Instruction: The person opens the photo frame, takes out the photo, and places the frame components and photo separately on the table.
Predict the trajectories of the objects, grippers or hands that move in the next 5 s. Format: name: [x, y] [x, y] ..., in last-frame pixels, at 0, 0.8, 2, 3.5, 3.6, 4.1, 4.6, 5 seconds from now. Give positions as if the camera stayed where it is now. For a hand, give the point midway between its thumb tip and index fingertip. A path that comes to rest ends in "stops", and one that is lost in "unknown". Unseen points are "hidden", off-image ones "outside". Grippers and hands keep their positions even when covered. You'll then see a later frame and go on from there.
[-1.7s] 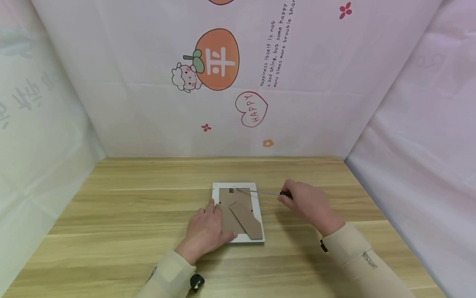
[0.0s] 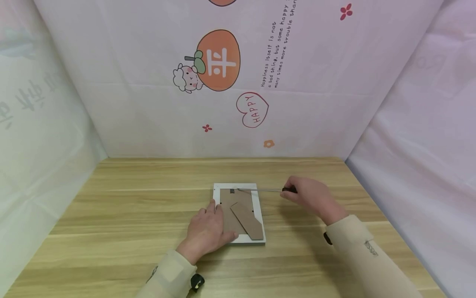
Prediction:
right hand: [289, 195] [289, 192] [289, 188] [289, 186] [289, 185] [289, 184] [290, 188] [289, 188]

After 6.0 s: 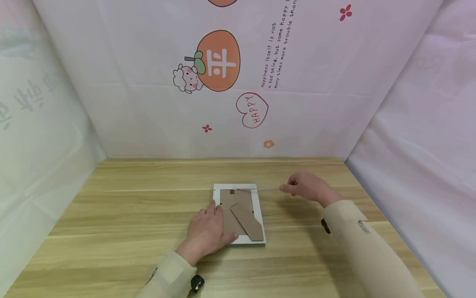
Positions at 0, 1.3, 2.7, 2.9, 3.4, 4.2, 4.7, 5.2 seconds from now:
black-handled screwdriver: [275, 189] [277, 192] [271, 195] [271, 195] [272, 197] [271, 199] stops
left hand: [232, 220] [233, 221] [230, 226] [226, 226] [221, 212] [221, 212] [220, 217] [221, 227]
right hand: [290, 191] [291, 203] [285, 206] [285, 206] [285, 208] stops

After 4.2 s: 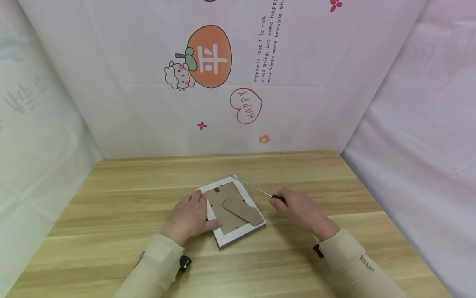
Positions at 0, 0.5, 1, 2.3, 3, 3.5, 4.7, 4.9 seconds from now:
left hand: [217, 209] [216, 213] [216, 223] [215, 217] [215, 213] [213, 217] [212, 226] [213, 228]

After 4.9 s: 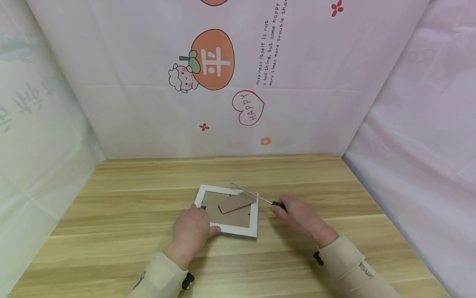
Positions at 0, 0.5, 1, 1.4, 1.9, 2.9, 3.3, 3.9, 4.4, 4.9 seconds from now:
left hand: [214, 229] [215, 228] [215, 227] [216, 219] stops
right hand: [281, 212] [280, 212] [281, 212] [280, 212] [278, 208] [276, 202] [278, 204] [278, 209] [278, 204] [275, 210]

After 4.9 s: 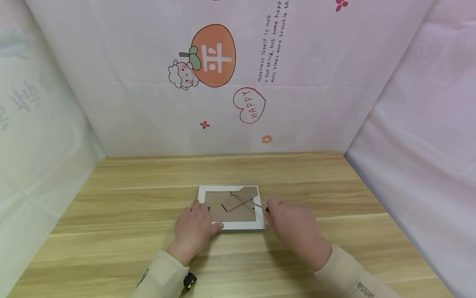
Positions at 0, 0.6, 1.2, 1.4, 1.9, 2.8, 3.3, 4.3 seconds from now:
black-handled screwdriver: [262, 207] [263, 201] [266, 187] [265, 193] [263, 198] [265, 195] [264, 186] [265, 180]
right hand: [277, 210] [277, 207] [278, 189] [277, 197] [279, 204] [281, 199] [279, 190] [278, 181]

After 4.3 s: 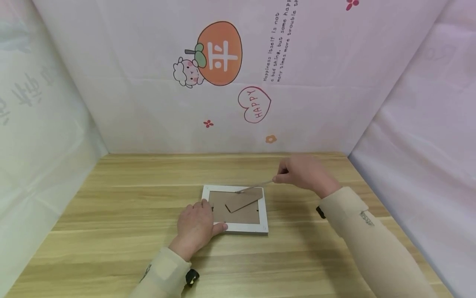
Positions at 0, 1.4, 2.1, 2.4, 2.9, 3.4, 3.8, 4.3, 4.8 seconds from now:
black-handled screwdriver: [270, 181] [272, 182] [274, 182] [278, 183] [275, 188] [273, 190] [273, 192] [275, 195] [273, 198]
left hand: [220, 214] [219, 213] [220, 214] [220, 215] [220, 217] [220, 222] [218, 225] [220, 211] [220, 211]
right hand: [283, 182] [284, 181] [286, 184] [288, 185] [288, 196] [289, 199] [290, 203] [291, 206] [289, 208]

